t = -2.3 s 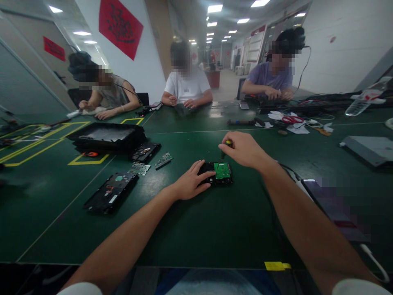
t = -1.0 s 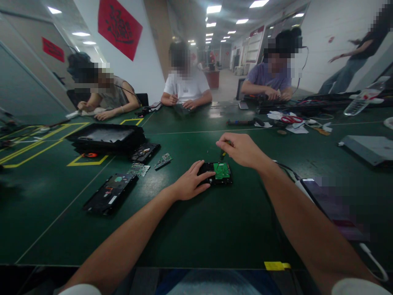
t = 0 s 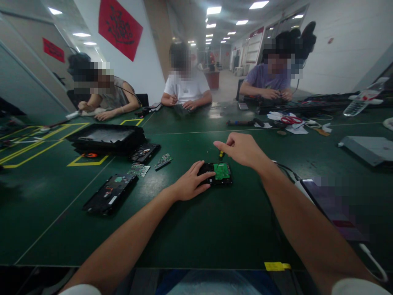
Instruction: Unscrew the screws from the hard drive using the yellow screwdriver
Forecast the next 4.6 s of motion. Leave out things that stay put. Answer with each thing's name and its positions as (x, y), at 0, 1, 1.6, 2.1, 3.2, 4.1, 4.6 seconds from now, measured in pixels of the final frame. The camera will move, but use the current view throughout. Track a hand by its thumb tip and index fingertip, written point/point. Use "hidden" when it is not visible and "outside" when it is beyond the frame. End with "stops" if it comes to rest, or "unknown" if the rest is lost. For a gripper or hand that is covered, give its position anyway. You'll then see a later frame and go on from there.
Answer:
right hand: (215, 143)/(227, 149) (218, 144)/(217, 145) (223, 143)/(221, 145) (218, 144)/(221, 150) stops

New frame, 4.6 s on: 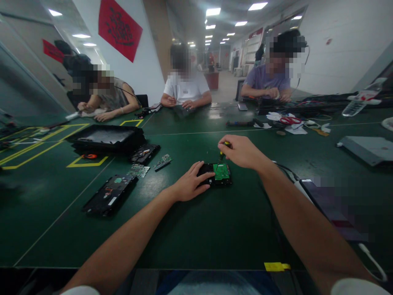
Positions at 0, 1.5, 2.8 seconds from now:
black hard drive with green circuit board: (216, 174) (214, 177) (219, 182)
left hand: (208, 186)/(215, 174) (210, 190)/(212, 169) (206, 161)/(205, 158)

